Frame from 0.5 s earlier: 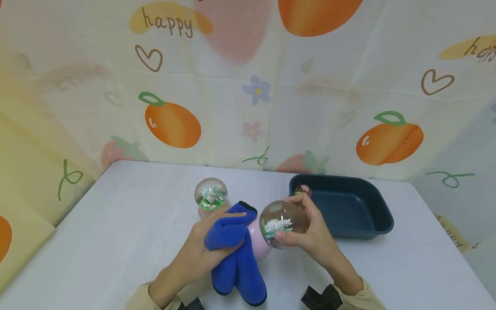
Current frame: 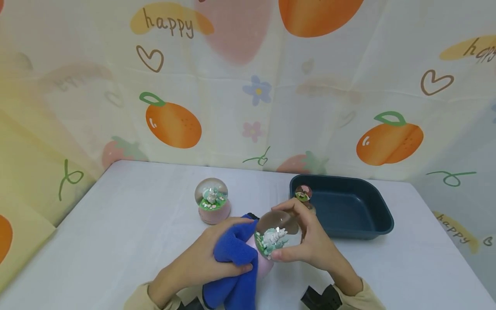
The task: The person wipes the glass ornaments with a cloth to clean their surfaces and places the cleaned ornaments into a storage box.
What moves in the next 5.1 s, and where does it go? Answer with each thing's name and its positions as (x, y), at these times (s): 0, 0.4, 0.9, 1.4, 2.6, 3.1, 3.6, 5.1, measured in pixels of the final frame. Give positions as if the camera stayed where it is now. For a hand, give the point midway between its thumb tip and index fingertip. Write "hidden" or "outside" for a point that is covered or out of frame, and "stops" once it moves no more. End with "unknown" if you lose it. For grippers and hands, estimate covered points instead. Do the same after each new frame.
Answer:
blue cleaning cloth: (235, 263) (231, 265) (229, 267) (223, 266) (222, 258) (222, 256) (219, 262) (220, 262)
large snow globe with pink base: (269, 242) (268, 250) (269, 254) (273, 260) (265, 235) (265, 237) (266, 241) (270, 247)
left hand: (247, 241) (244, 240) (243, 245) (241, 253) (236, 234) (236, 238) (236, 244) (237, 247)
right hand: (268, 230) (264, 242) (266, 243) (275, 238) (274, 212) (268, 218) (269, 225) (277, 232)

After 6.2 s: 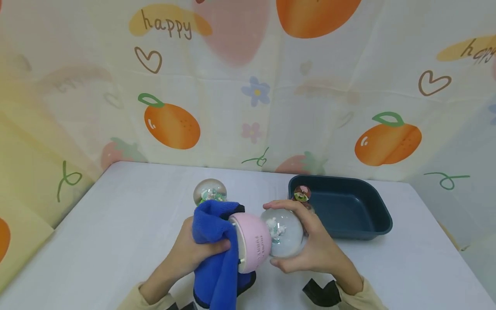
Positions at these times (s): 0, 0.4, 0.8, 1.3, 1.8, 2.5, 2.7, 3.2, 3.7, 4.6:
blue cleaning cloth: (217, 256) (216, 256) (222, 255) (227, 255) (222, 258) (224, 256) (220, 255) (229, 253) stops
large snow globe with pink base: (266, 238) (264, 239) (266, 231) (265, 235) (267, 242) (265, 240) (264, 240) (269, 219) (270, 232) (303, 201)
left hand: (227, 226) (225, 226) (233, 230) (238, 233) (233, 230) (235, 227) (227, 222) (233, 223) stops
right hand: (267, 232) (267, 232) (271, 226) (267, 232) (266, 238) (262, 236) (263, 236) (271, 220) (271, 229) (307, 202)

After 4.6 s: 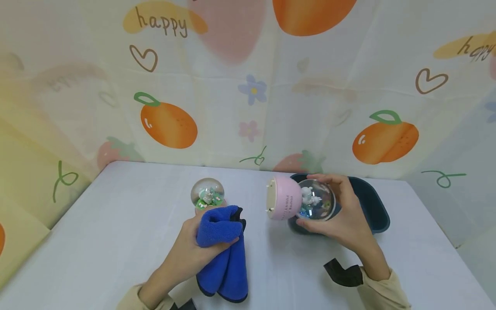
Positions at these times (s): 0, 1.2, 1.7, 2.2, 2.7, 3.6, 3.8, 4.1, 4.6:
blue cleaning cloth: (223, 251) (225, 257) (226, 261) (229, 268) (229, 268) (229, 271) stops
large snow globe with pink base: (301, 200) (347, 186) (351, 193) (353, 196) (355, 200) stops
left hand: (228, 222) (233, 230) (238, 235) (246, 250) (245, 250) (245, 258) stops
right hand: (304, 201) (346, 182) (349, 189) (352, 191) (352, 195) (351, 193) (347, 189) (335, 184) (297, 191)

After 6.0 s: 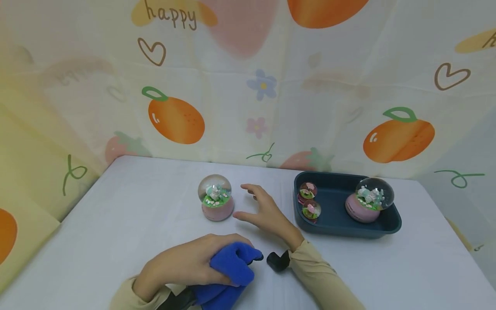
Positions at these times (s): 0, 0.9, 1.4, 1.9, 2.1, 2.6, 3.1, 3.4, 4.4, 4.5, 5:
blue cleaning cloth: (227, 273) (227, 270) (227, 270) (227, 271) (226, 271) (222, 265) (225, 239) (228, 245) (227, 250) (229, 250) (233, 244)
pink-based snow globe with green grass: (216, 197) (219, 200) (238, 209) (253, 217) (257, 221) (264, 230) (262, 235) (260, 236) (263, 237) (267, 232) (267, 228)
left hand: (241, 266) (241, 262) (241, 262) (244, 256) (242, 258) (239, 248) (228, 213) (233, 218) (234, 219) (236, 220) (239, 222)
right hand: (233, 199) (220, 203) (234, 210) (245, 220) (251, 222) (255, 233) (256, 240) (253, 238) (257, 238) (258, 235) (261, 230)

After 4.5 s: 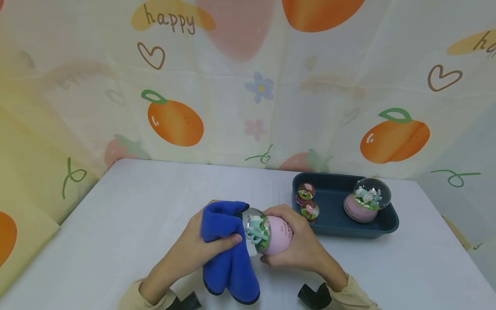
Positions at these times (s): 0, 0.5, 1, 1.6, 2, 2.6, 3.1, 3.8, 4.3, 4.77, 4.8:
blue cleaning cloth: (229, 250) (232, 244) (233, 243) (231, 252) (231, 245) (232, 245) (232, 250) (235, 246) stops
left hand: (235, 220) (238, 222) (238, 223) (237, 228) (241, 226) (243, 230) (239, 224) (241, 220) (245, 227) stops

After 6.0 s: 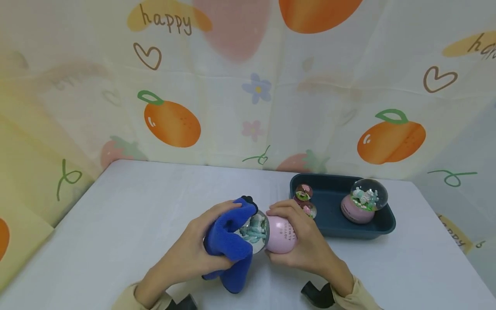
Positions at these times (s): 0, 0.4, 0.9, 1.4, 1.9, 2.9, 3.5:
blue cleaning cloth: (230, 245) (229, 249) (228, 256) (224, 257) (221, 255) (239, 247) (233, 252)
pink-based snow globe with green grass: (266, 233) (265, 237) (264, 241) (262, 243) (263, 242) (261, 240) (257, 242)
left hand: (236, 228) (234, 225) (235, 227) (233, 230) (229, 235) (245, 243) (239, 232)
right hand: (262, 232) (260, 235) (259, 240) (259, 241) (261, 240) (260, 238) (257, 243)

